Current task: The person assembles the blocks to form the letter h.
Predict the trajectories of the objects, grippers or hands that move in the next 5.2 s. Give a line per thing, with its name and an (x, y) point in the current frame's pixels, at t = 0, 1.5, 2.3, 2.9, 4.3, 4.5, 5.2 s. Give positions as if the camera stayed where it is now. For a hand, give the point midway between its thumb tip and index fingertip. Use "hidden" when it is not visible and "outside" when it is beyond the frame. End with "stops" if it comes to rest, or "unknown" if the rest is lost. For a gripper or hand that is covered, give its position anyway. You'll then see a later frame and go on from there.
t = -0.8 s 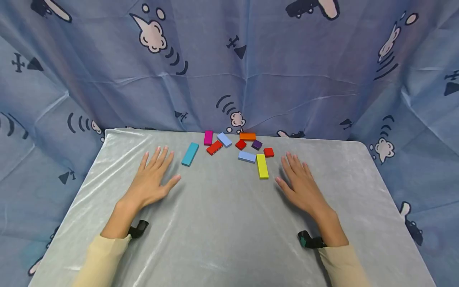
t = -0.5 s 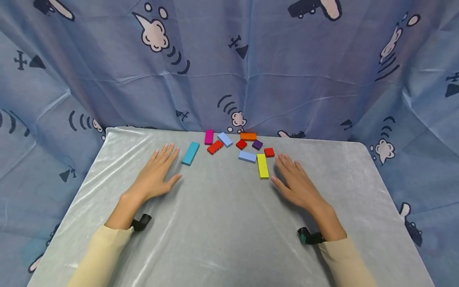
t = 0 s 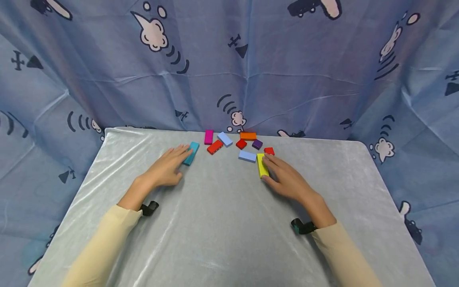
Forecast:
long cyan block: (191, 154) (188, 156) (186, 163) (184, 174) (209, 229) (208, 230) (209, 233)
long yellow block: (263, 166) (260, 166) (260, 167) (259, 168) (233, 181) (228, 184) (217, 193)
left hand: (194, 160) (200, 157) (195, 162) (193, 172) (220, 228) (219, 230) (220, 234)
right hand: (270, 168) (265, 170) (266, 170) (264, 170) (239, 182) (233, 185) (222, 195)

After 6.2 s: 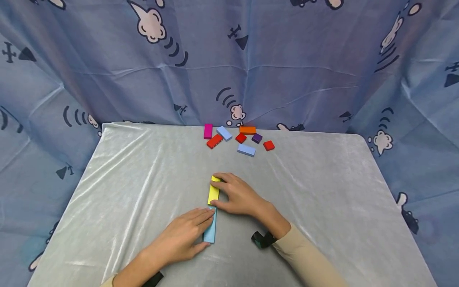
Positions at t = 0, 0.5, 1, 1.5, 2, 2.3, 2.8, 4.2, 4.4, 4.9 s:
left hand: (219, 230) (220, 229) (219, 229) (221, 230) (224, 223) (226, 212) (224, 206) stops
right hand: (219, 193) (219, 193) (219, 194) (220, 194) (222, 191) (227, 184) (234, 176) (232, 157) (228, 155) (222, 149)

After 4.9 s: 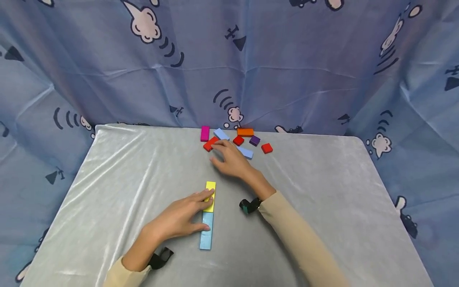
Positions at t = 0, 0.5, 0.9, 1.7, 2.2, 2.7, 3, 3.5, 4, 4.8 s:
red rectangular block: (211, 143) (211, 143) (210, 145) (210, 158) (210, 167) (211, 171) stops
right hand: (219, 152) (215, 146) (215, 147) (215, 158) (216, 168) (217, 172) stops

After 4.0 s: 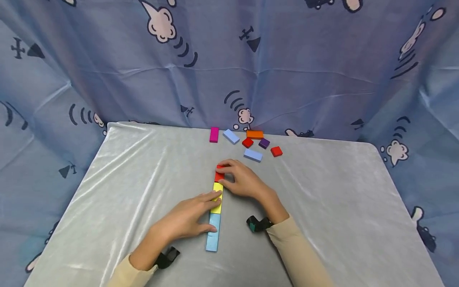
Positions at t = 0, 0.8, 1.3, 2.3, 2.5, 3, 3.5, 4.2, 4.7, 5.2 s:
periwinkle blue block: (231, 136) (231, 136) (231, 136) (231, 136) (231, 136) (231, 136) (227, 135) (227, 142) (226, 147) (225, 150)
right hand: (225, 175) (225, 175) (224, 175) (224, 163) (228, 156) (234, 141) (236, 143) (235, 142) (233, 147) (231, 150)

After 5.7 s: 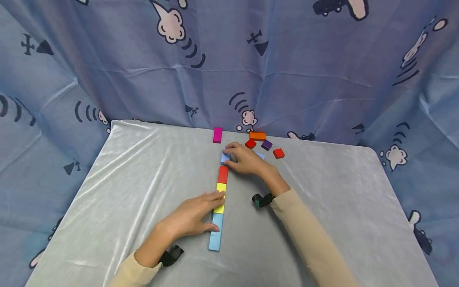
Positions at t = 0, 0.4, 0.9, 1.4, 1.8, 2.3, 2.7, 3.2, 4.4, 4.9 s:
right hand: (231, 157) (231, 159) (231, 161) (231, 161) (230, 163) (230, 163) (230, 162) (231, 162) (227, 167) (226, 163)

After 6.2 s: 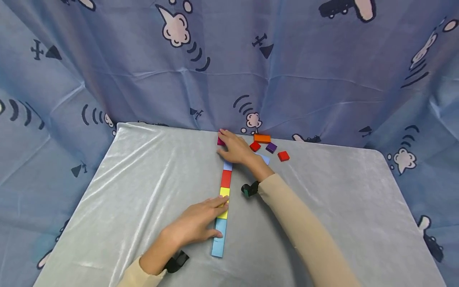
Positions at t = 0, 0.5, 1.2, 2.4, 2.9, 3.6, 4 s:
magenta block: (221, 140) (220, 141) (221, 142) (228, 153) (236, 171) (250, 199) (253, 212)
right hand: (225, 142) (225, 143) (225, 145) (233, 152) (240, 172) (254, 199) (257, 213)

